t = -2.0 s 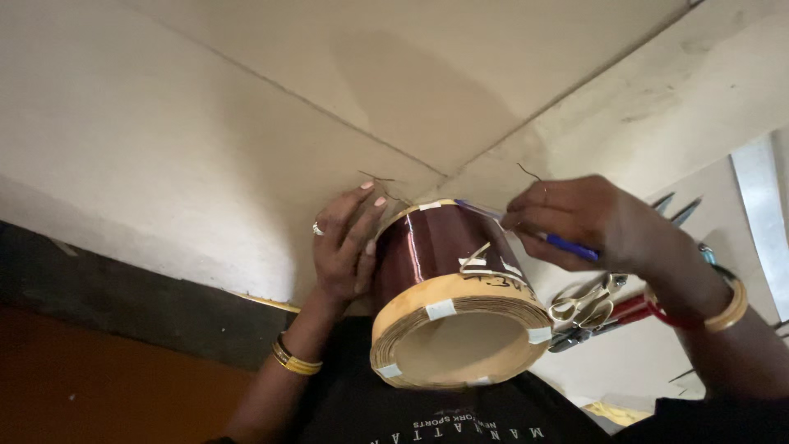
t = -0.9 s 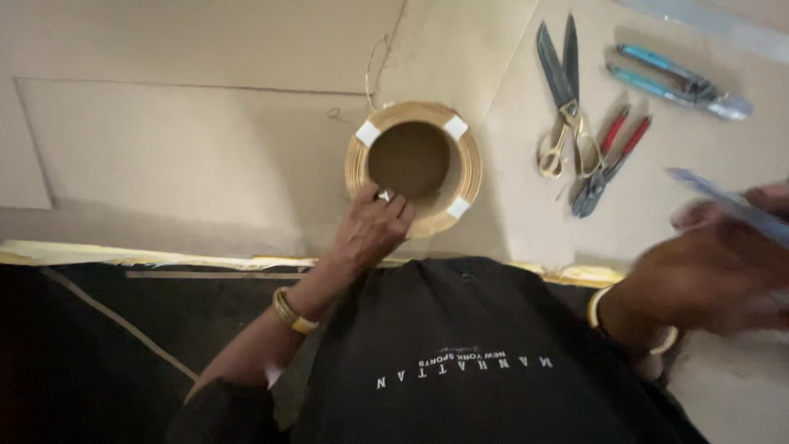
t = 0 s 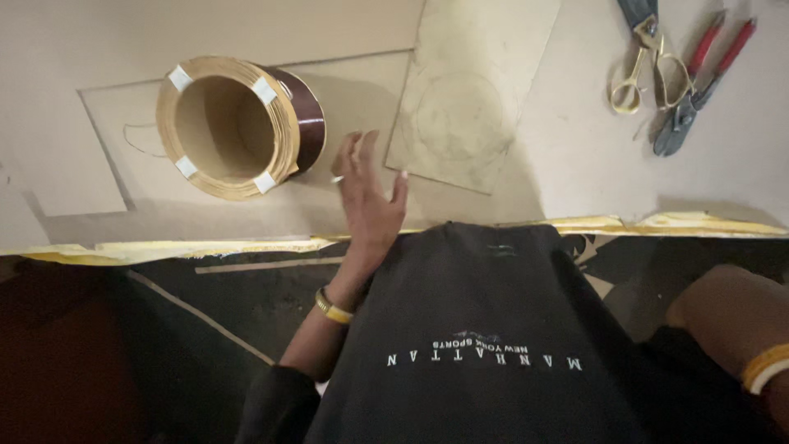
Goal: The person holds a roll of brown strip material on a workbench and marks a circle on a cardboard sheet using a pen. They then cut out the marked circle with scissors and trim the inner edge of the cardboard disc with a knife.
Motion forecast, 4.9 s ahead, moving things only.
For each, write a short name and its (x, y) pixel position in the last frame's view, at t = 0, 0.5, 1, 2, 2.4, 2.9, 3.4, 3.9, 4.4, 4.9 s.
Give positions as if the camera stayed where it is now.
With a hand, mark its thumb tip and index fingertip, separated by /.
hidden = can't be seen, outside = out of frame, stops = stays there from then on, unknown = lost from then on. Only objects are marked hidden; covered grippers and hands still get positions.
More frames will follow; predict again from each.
long cardboard strip: (469, 86) (494, 36) outside outside outside outside outside outside (260, 31) (401, 67)
gold-handled scissors: (646, 43) (646, 43) (570, 82) (214, 88) (164, 37) (216, 71) (174, 111) (282, 175) (515, 100) (624, 50)
red-handled snips: (700, 89) (700, 89) (700, 89) (700, 89) (700, 89) (700, 89) (700, 89) (700, 89) (700, 89) (689, 71)
left hand: (402, 177)/(370, 135) (430, 160)/(382, 137) (220, 133)/(172, 127) (256, 137)/(225, 132) (251, 134)/(193, 110) (254, 141)/(199, 117) (265, 130)/(205, 86) (276, 127)/(220, 85) (261, 159)/(148, 141) (371, 220)/(333, 195)
right hand: (662, 319)/(675, 324) (649, 74)/(645, 15) (588, 76)/(562, 60) (231, 15)/(274, 65) outside outside/(267, 35) (221, 86)/(262, 99) (332, 206)/(324, 194) (492, 127)/(482, 123) (640, 109)/(713, 90)

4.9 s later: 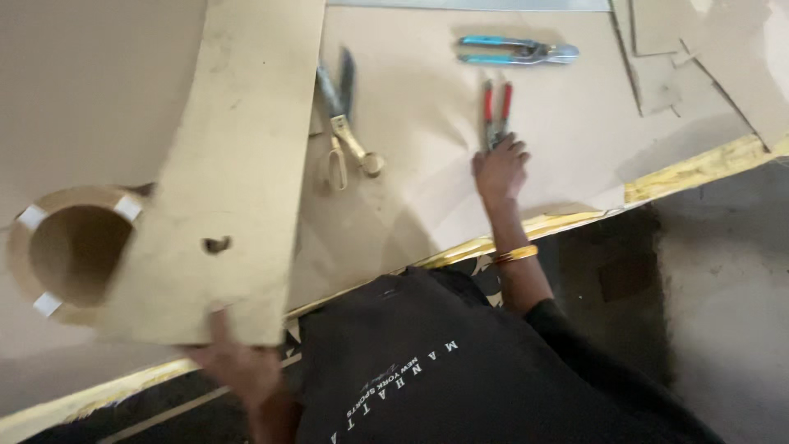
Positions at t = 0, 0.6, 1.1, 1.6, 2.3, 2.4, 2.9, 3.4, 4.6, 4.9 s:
long cardboard strip: (240, 154) (288, 109) (368, 77) (318, 139) (334, 143) (334, 143) (337, 148) (337, 148) (333, 141) (328, 140)
gold-handled scissors: (340, 123) (340, 123) (340, 123) (340, 123) (340, 123) (340, 123) (340, 123) (340, 123) (363, 78) (363, 88)
red-handled snips: (497, 121) (452, 156) (477, 190) (419, 210) (401, 197) (401, 194) (401, 196) (409, 200) (431, 193) (431, 193)
left hand: (262, 303)/(216, 290) (293, 195)/(283, 186) (416, 166)/(391, 143) (335, 206)/(325, 195) (356, 212)/(342, 200) (358, 212)/(346, 201) (360, 211)/(350, 202) (359, 213)/(350, 202) (352, 206)/(346, 195) (349, 203)/(337, 192)
right hand: (478, 154)/(518, 130) (484, 149)/(465, 128) (470, 215)/(474, 228) (435, 234)/(426, 237) (416, 224)/(408, 235) (415, 223)/(407, 231) (418, 225)/(407, 231) (424, 230)/(418, 238) (448, 181)/(455, 156) (445, 175)/(444, 173)

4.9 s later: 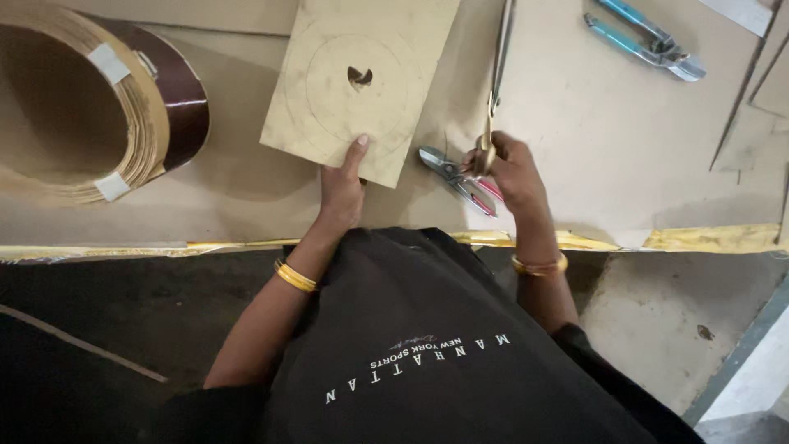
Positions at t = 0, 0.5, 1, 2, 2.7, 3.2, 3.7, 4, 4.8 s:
long cardboard strip: (367, 55) (339, 69) (346, 71) (357, 71) (356, 70) (364, 64) (368, 68) (371, 76) (386, 67)
gold-handled scissors: (493, 96) (411, 169) (387, 164) (376, 132) (377, 128) (379, 132) (384, 141) (395, 151) (413, 156)
left hand: (365, 140)/(353, 119) (337, 127)/(325, 107) (344, 134)/(340, 116) (356, 151)/(361, 143) (351, 161)/(355, 151) (353, 172)/(352, 157) (358, 191)/(357, 181) (365, 206)/(365, 194) (373, 220)/(376, 209)
right hand: (474, 152)/(473, 148) (437, 206)/(421, 225) (416, 205)/(402, 222) (401, 184)/(396, 205) (399, 185)/(395, 203) (408, 186)/(407, 203) (421, 186)/(426, 203) (435, 187)/(439, 203) (446, 189)/(454, 201)

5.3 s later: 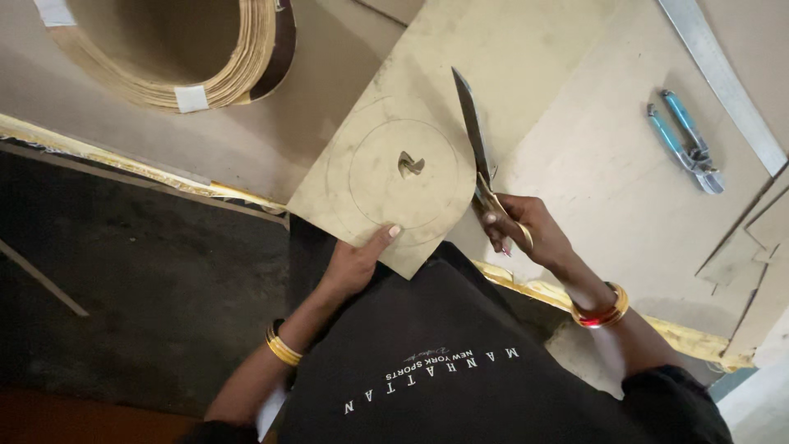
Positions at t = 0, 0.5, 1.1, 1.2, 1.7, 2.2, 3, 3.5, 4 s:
long cardboard strip: (459, 86) (470, 82) (481, 73) (479, 66) (473, 44) outside outside outside outside
cardboard piece with marked circles: hidden hidden hidden hidden hidden (263, 188) (76, 229) (121, 270) (120, 294)
gold-handled scissors: (482, 173) (483, 171) (476, 173) (471, 179) (455, 173) (404, 163) (295, 207) (315, 207) (306, 230)
left hand: (394, 232)/(396, 223) (392, 244)/(392, 233) (377, 260)/(377, 252) (368, 263)/(368, 256) (343, 258)/(346, 245) (232, 284)/(227, 221) (240, 218)/(204, 209) (249, 258)/(217, 239) (251, 281)/(210, 266)
right hand: (486, 211)/(488, 227) (496, 205)/(494, 223) (498, 220)/(497, 234) (498, 219)/(495, 235) (470, 232)/(479, 230) (449, 206)/(442, 213) (351, 259)/(330, 258) (342, 269)/(346, 264) (354, 297)/(317, 280)

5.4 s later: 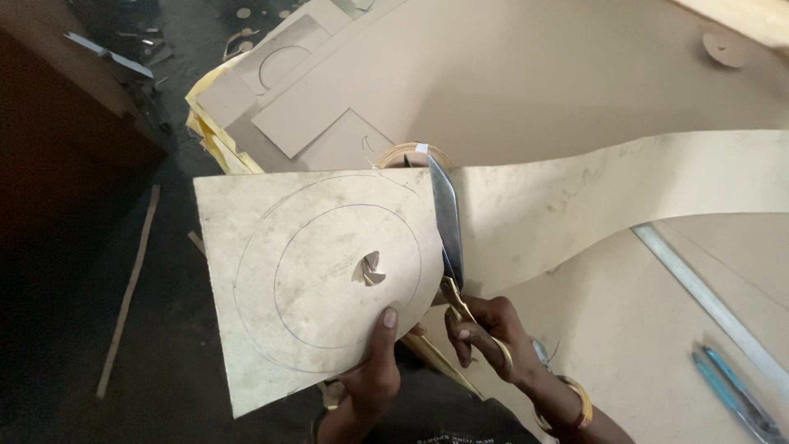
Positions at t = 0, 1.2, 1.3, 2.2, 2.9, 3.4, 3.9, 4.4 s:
long cardboard strip: (579, 197) (628, 180) (625, 178) (648, 168) (650, 158) (638, 167) (637, 168) (664, 201)
cardboard piece with marked circles: (335, 276) (371, 277) (376, 272) (393, 269) (401, 271) (408, 272) (416, 263) (418, 266)
gold-handled scissors: (450, 274) (490, 256) (495, 259) (520, 254) (526, 252) (538, 254) (543, 252) (548, 256)
left hand: (390, 316)/(389, 306) (413, 324)/(415, 307) (420, 320)/(429, 308) (427, 320)/(426, 302) (429, 324)/(427, 310) (425, 325)/(424, 302) (423, 323)/(418, 293) (415, 321)/(419, 301)
right hand: (459, 324)/(460, 343) (505, 313)/(516, 324) (509, 314)/(522, 324) (529, 312)/(539, 320) (532, 307)/(552, 313) (549, 319)/(567, 310) (554, 327)/(570, 305) (547, 320)/(580, 311)

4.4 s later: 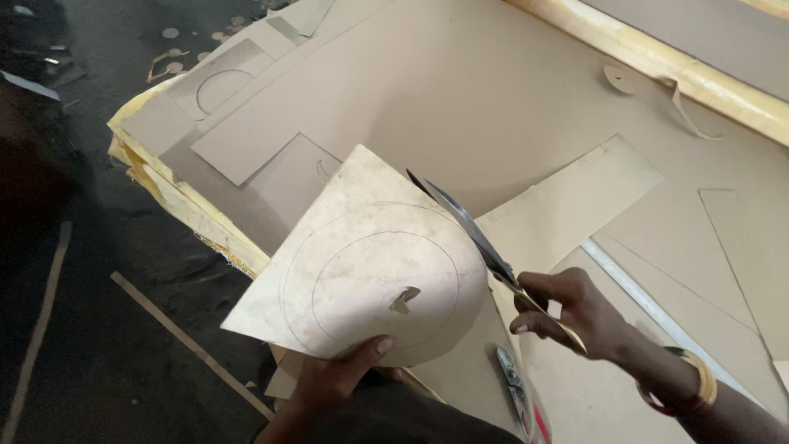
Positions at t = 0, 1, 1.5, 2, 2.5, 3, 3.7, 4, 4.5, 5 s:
cardboard piece with marked circles: (380, 290) (399, 294) (424, 314) (429, 316) (450, 331) (479, 338) (516, 352) (531, 351) (537, 363) (570, 296)
gold-handled scissors: (503, 269) (515, 277) (540, 288) (548, 287) (584, 308) (619, 333) (656, 367) (659, 381) (673, 421) (634, 360)
left hand: (382, 347)/(384, 326) (384, 356)/(381, 312) (401, 368)/(402, 330) (400, 368)/(403, 340) (409, 374)/(410, 345) (433, 376)/(447, 319) (455, 359)/(477, 308) (470, 349)/(479, 331) (491, 344)/(518, 328) (554, 181)/(574, 210)
right hand: (509, 330)/(536, 317) (524, 340)/(554, 320) (556, 361)/(579, 338) (563, 366)/(595, 340) (598, 395)/(626, 354) (631, 415)/(658, 408) outside outside outside (615, 394)/(588, 403)

